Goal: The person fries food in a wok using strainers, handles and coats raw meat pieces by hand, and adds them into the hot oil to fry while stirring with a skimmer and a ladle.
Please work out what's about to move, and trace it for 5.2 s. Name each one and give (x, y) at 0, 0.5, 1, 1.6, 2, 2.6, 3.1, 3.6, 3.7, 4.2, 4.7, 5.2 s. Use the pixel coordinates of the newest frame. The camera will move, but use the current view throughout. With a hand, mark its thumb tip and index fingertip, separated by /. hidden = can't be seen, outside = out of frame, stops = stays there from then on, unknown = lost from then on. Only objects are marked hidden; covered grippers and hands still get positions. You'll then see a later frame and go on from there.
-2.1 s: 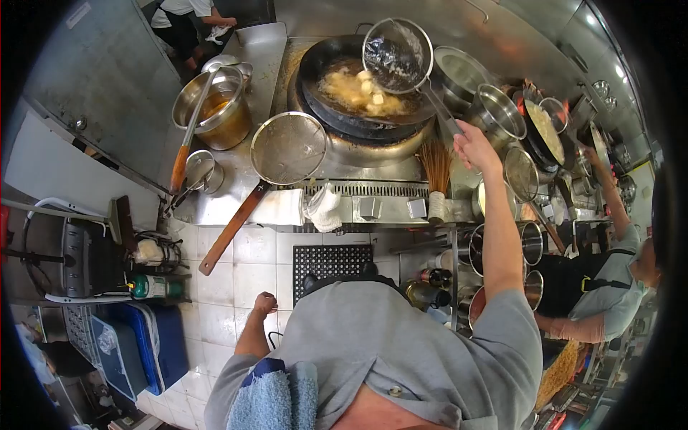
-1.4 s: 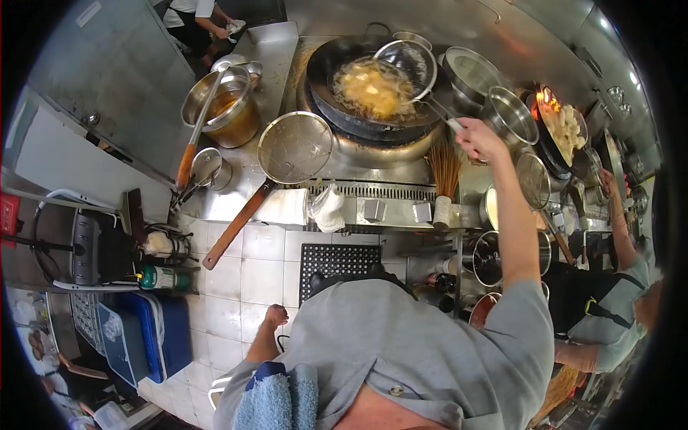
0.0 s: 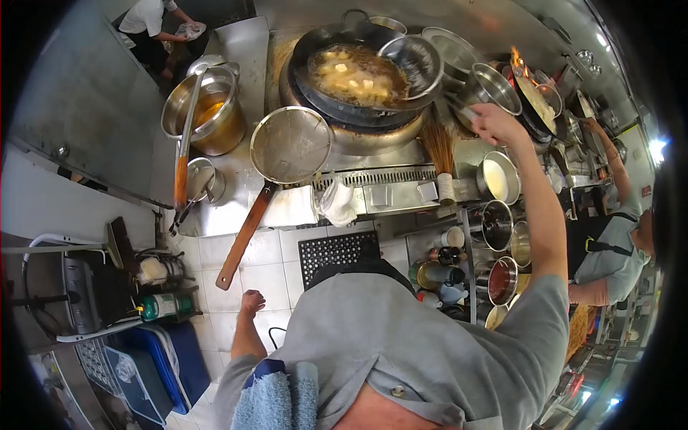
wire skimmer with metal handle: (412, 68) (375, 44) (417, 47) (374, 56) (401, 53) (424, 52) (400, 73) (406, 52) (415, 50) (415, 43) (386, 41) outside
left hand: (259, 293)/(259, 291) (271, 309)/(272, 307) (264, 304)/(264, 301) (279, 311)/(279, 309) (277, 310)/(277, 307) (266, 302)/(266, 299) (295, 321)/(300, 321) (285, 303)/(285, 300) (285, 302)/(285, 299) (288, 313)/(288, 311) (274, 309)/(275, 306) (278, 313)/(283, 313)
right hand: (474, 121)/(467, 117) (455, 106)/(447, 91) (491, 108)/(486, 95) (444, 117)/(437, 116) (469, 127)/(460, 115) (485, 124)/(478, 113) (463, 122)/(457, 120) (490, 133)/(483, 113) (498, 136)/(491, 116) (485, 112)/(477, 102) (465, 121)/(456, 113) (392, 15)/(386, 11)

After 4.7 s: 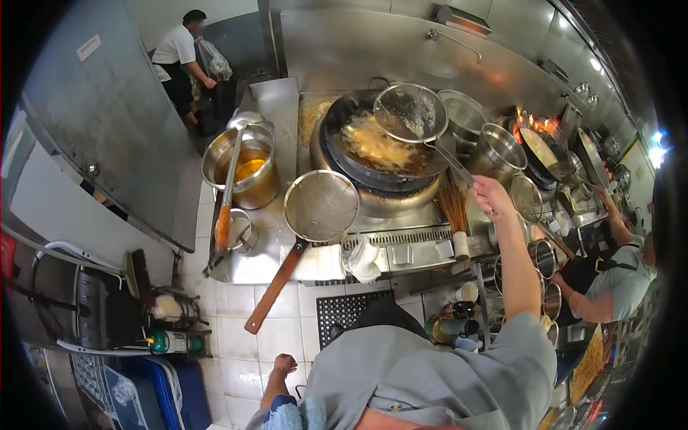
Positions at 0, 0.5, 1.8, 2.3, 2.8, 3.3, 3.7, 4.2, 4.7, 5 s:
wire skimmer with metal handle: (411, 114) (346, 56) (400, 125) (407, 126) (430, 120) (447, 106) (445, 117) (453, 121) (450, 126) (433, 129)
mesh strainer with wooden handle: (321, 206) (321, 206) (321, 206) (321, 206) (321, 206) (324, 207) (296, 172) (298, 161) (354, 118) (365, 130)
left hand: (293, 358)/(293, 356) (297, 362)/(301, 363) (269, 356)/(269, 353) (286, 355)/(289, 353) (265, 325)/(271, 325) (288, 308)/(290, 307) (321, 302)/(312, 291) (326, 301)/(318, 290) (357, 201)/(354, 194) (383, 187)/(378, 187)
right hand: (477, 184)/(470, 177) (414, 87)/(408, 83) (459, 173)/(450, 167) (496, 176)/(485, 163) (528, 185)/(519, 168) (506, 167)/(502, 151) (496, 180)/(493, 168) (508, 183)/(500, 168) (481, 199)/(476, 184) (449, 215)/(445, 195)

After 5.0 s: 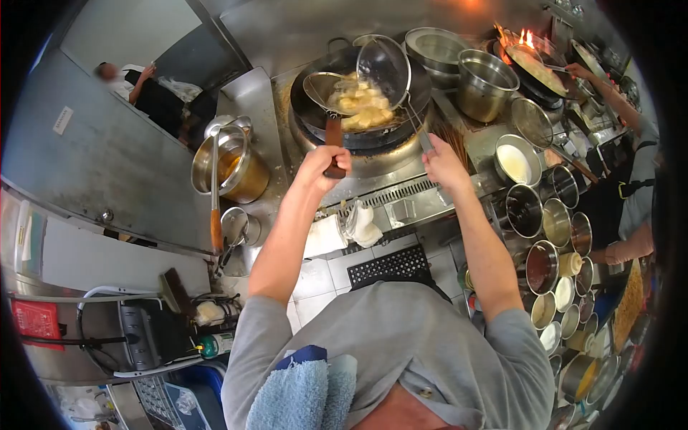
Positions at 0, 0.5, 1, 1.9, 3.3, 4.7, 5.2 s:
wire skimmer with metal handle: (384, 73) (356, 56) (373, 56) (355, 78) (375, 59) (364, 61) (361, 68)
mesh strainer with wooden handle: (331, 95) (326, 95) (327, 87) (324, 94) (340, 92) (350, 97) (341, 98)
left hand: (344, 150)/(339, 150) (343, 144)/(335, 146) (335, 149)/(333, 149) (341, 165)/(339, 162) (341, 168)/(342, 166) (350, 141)/(351, 139) (338, 162)/(339, 160)
right hand: (429, 159)/(421, 138) (436, 142)/(427, 119) (455, 150)/(449, 126) (460, 164)/(445, 131) (476, 164)/(468, 134) (451, 146)/(441, 116) (469, 165)/(455, 131)

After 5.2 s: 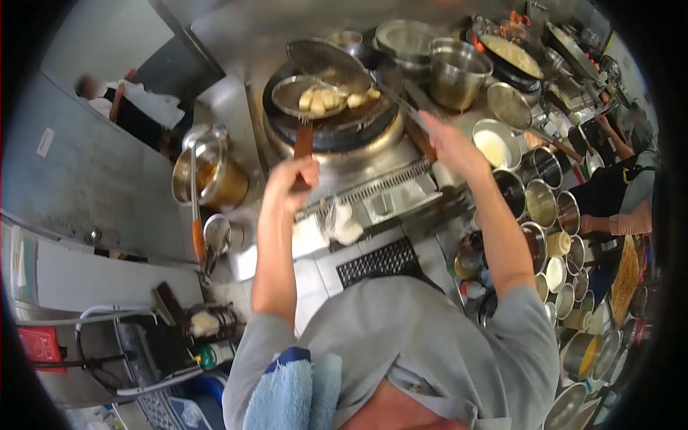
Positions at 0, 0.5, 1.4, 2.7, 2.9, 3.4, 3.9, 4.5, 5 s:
wire skimmer with metal handle: (330, 67) (361, 58) (390, 43) (458, 54) stops
mesh strainer with wooden handle: (307, 98) (290, 94) (347, 98) (339, 101) stops
flour-dusted steel mixing bowl: hidden hidden hidden hidden hidden outside outside outside (488, 411)
clump of flour-coated raw meat: hidden hidden hidden hidden hidden hidden hidden outside (485, 406)
left hand: (309, 162)/(310, 160) (302, 171)/(298, 165) (297, 173)/(299, 142) (305, 201)/(304, 164) (311, 202)/(307, 165) (417, 282)/(435, 268) (471, 420)/(473, 417) outside (485, 393)/(488, 392)
right hand: (441, 153)/(425, 120) (455, 145)/(447, 117) (440, 129)/(439, 105) (518, 106)/(512, 107) (545, 137)/(520, 125) (449, 364)/(444, 364) outside outside outside

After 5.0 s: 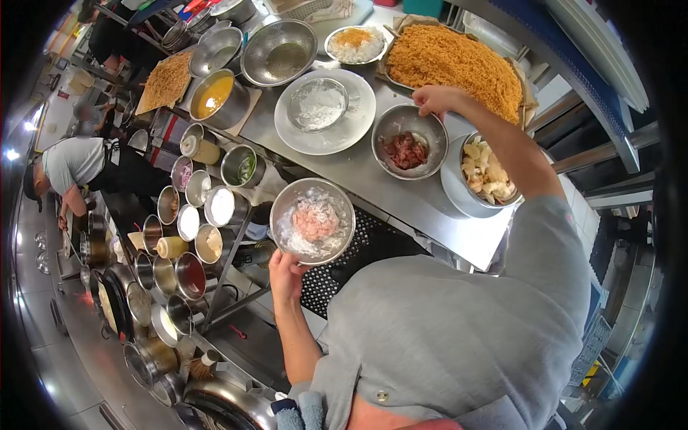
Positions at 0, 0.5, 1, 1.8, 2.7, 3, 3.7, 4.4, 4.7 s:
steel bowl of red meat: (410, 142) (414, 125) stops
flour-dusted steel mixing bowl: (312, 221) (362, 198) (371, 190) (380, 175) stops
clump of flour-coated raw meat: (314, 221) (358, 201) (361, 188) (406, 143) (213, 398) (222, 404) hidden hidden (209, 396)
left hand: (295, 254)/(296, 241) (345, 224)/(347, 218) (355, 216)/(356, 213) (317, 244)/(319, 242) (212, 406)/(204, 394) (220, 404)/(214, 396) (220, 393)/(214, 385) (201, 393)/(197, 388) (206, 404)/(199, 396)
right hand: (421, 113)/(421, 108) (364, 211)/(351, 192) (371, 191)/(355, 178) (415, 126)/(407, 124) (210, 402)/(204, 398) (220, 414)/(219, 407) (218, 406)/(216, 401) (207, 398)/(207, 395) (206, 390)/(203, 394)

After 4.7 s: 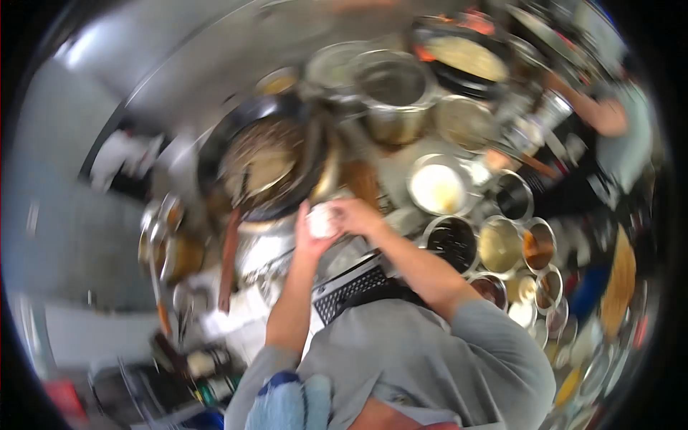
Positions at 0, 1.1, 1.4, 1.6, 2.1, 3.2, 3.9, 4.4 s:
clump of flour-coated raw meat: (321, 221) (300, 244) (293, 254) (292, 249) (294, 246) (296, 226) (296, 240) (295, 249)
left hand: (308, 205)/(326, 206) (297, 231)/(303, 230) (287, 243)/(296, 239) (287, 239)/(298, 234) (291, 235)/(300, 230) (297, 220)/(301, 211) (296, 229)/(302, 223) (287, 236)/(300, 233)
right hand: (332, 221)/(327, 208) (318, 211)/(314, 217) (326, 211)/(319, 212) (321, 153)/(318, 158) (297, 159)/(292, 154) (304, 201)/(302, 201) (345, 187)/(342, 202) (282, 136)/(281, 127)

